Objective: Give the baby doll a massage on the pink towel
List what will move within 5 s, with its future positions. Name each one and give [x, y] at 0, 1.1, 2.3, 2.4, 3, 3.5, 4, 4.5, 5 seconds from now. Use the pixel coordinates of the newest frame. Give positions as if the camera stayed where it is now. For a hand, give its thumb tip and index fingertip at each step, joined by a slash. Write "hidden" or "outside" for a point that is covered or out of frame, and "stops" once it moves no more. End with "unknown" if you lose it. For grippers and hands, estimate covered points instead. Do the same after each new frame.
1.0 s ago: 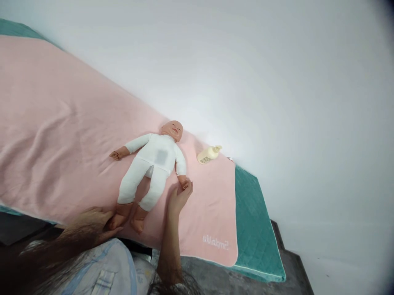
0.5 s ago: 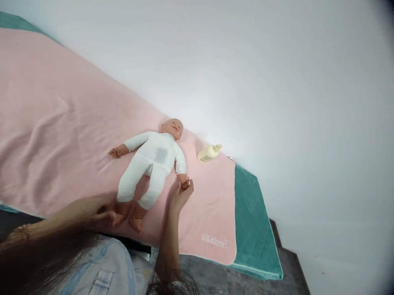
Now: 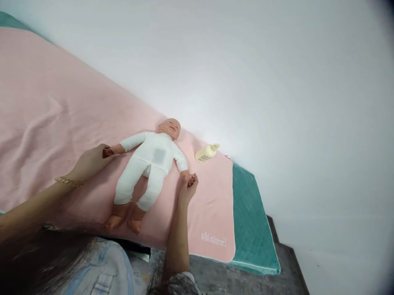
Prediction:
left hand: [121, 155]/[112, 154] [106, 134]/[105, 129] [112, 140]/[109, 132] [113, 141]/[109, 134] [111, 135]/[111, 133] [115, 140]/[112, 135] [109, 135]/[110, 134] [112, 139]/[108, 134] [109, 136]/[108, 136]
right hand: [187, 176]/[194, 174] [196, 175]/[198, 171] [193, 174]/[195, 171] [192, 173]/[194, 172] [195, 175]/[194, 174] [190, 173]/[192, 175] [195, 175]/[193, 172] [190, 173]/[192, 173] [195, 175]/[193, 173]

